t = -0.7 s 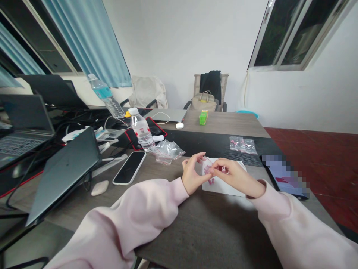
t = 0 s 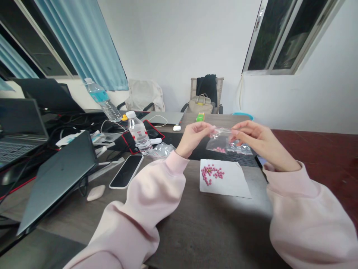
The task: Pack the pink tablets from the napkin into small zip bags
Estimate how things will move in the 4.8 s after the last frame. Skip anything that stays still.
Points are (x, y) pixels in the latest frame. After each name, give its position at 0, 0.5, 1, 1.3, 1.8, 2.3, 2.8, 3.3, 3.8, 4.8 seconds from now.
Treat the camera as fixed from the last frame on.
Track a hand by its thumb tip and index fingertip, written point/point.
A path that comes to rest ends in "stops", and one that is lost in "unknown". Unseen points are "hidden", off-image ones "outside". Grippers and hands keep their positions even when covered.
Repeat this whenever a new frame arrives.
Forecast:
small clear zip bag with pink tablets: (220, 140) (222, 144) (223, 145) (224, 147) (224, 149) (222, 151) (222, 152) (222, 153) (220, 154) (225, 166)
left hand: (218, 129)/(215, 132) (217, 132)/(216, 137) (218, 133)/(216, 136) (218, 134)/(215, 138) (223, 140)/(219, 142) (224, 141)/(221, 143) (226, 141)/(224, 145) (226, 140)/(224, 144) (227, 148)/(222, 151) (232, 156)/(226, 159)
right hand: (231, 133)/(233, 134) (231, 135)/(234, 141) (231, 135)/(232, 141) (230, 138)/(232, 144) (229, 141)/(228, 145) (226, 144)/(224, 147) (226, 144)/(225, 148) (224, 143)/(225, 148) (223, 147)/(222, 151) (226, 153)/(227, 157)

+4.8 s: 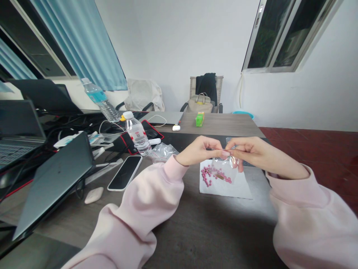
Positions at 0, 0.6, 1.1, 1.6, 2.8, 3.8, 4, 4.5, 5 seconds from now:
small clear zip bag with pink tablets: (225, 167) (227, 152) (224, 147) hidden (228, 145) stops
small clear zip bag with pink tablets: hidden hidden hidden hidden (189, 151) (214, 182) (210, 187) (209, 179) (196, 171)
left hand: (232, 157)/(225, 160) (225, 158)/(227, 149) (219, 155)/(219, 153) (202, 149)/(201, 147) (189, 157)/(191, 150) (212, 194)/(215, 176) (218, 201)/(215, 176) (218, 192)/(215, 165) (204, 173)/(201, 164)
right hand: (226, 154)/(227, 158) (230, 148)/(229, 150) (229, 141)/(226, 141) unknown

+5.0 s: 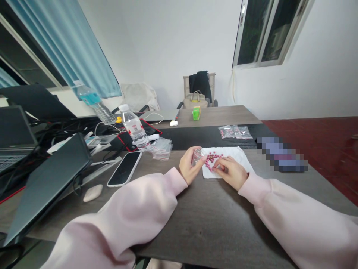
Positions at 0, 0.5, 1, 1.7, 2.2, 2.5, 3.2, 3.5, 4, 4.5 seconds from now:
small clear zip bag with pink tablets: (197, 156) (206, 161) (206, 161) (209, 166) (206, 160) (201, 155) (208, 162) (202, 157) (195, 157) (208, 162)
left hand: (205, 157)/(202, 150) (213, 169)/(208, 152) (208, 162)/(209, 155) (218, 181)/(210, 157) (212, 165)/(206, 151) (206, 158)/(202, 148) (216, 173)/(212, 152) (207, 159)/(206, 149) (196, 146)/(198, 146) (216, 173)/(210, 151)
right hand: (213, 168)/(215, 170) (219, 162)/(216, 162) (219, 162)/(215, 162) (217, 163)/(216, 164) (217, 162)/(215, 161) (211, 170)/(213, 168) (217, 162)/(212, 159) (215, 165)/(211, 163) (213, 170)/(211, 172) (219, 161)/(216, 161)

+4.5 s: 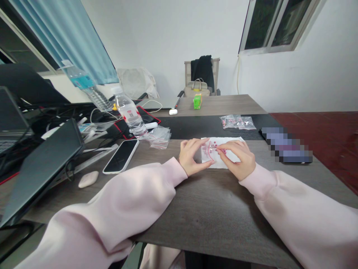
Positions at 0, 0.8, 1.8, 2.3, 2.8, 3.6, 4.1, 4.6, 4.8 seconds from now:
small clear zip bag with pink tablets: (208, 152) (197, 153) (221, 140) (222, 145) (208, 149) (198, 148) (196, 143) (204, 152) (206, 155)
left hand: (215, 164)/(210, 141) (184, 133)/(187, 129) (188, 143)/(189, 146) (213, 155)/(215, 153) (219, 159)/(206, 132) (208, 142)/(211, 141) (198, 125)/(208, 123) (217, 165)/(211, 141) (218, 175)/(214, 143)
right hand: (220, 151)/(216, 151) (213, 160)/(210, 163) (242, 140)/(239, 140) (245, 139)/(241, 139) (222, 152)/(217, 150) (214, 158)/(214, 160) (217, 151)/(217, 152) (223, 148)/(223, 147) (223, 152)/(222, 149)

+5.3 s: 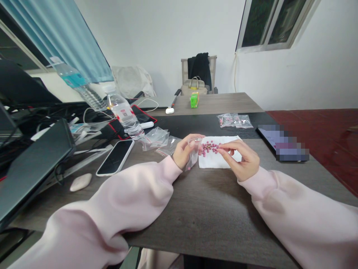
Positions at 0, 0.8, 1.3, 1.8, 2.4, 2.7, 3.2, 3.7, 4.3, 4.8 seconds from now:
small clear zip bag with pink tablets: (193, 154) (204, 156) (201, 152) (189, 148) (189, 148) (191, 150) (192, 158) (194, 157) (205, 158) (207, 162)
left hand: (193, 141)/(203, 138) (214, 173)/(213, 146) (210, 160)/(209, 143) (186, 132)/(193, 132) (189, 131)/(194, 133) (191, 133)/(200, 135) (197, 143)/(207, 151) (194, 139)/(207, 147) (204, 146)/(199, 149) (205, 149)/(201, 153)
right hand: (219, 152)/(219, 149) (219, 153)/(218, 151) (218, 151)/(211, 151) (212, 145)/(211, 144) (210, 151)/(212, 148) (205, 133)/(206, 134) (201, 145)/(201, 146) (206, 150)/(209, 147) (213, 151)/(217, 151) (212, 155)/(217, 155)

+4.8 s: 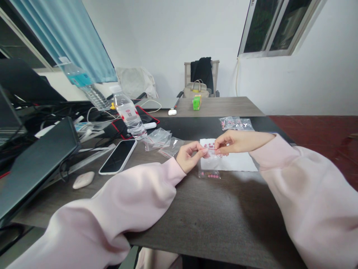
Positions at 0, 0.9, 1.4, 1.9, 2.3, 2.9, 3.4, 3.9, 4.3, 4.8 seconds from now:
right hand: (215, 156)/(219, 157) (215, 158)/(219, 160) (215, 157)/(221, 160) (213, 156)/(221, 157) (209, 154)/(218, 158) (205, 154)/(214, 158) (207, 157)/(213, 158) (203, 150)/(213, 157) (203, 150)/(210, 155) (203, 149)/(208, 156)

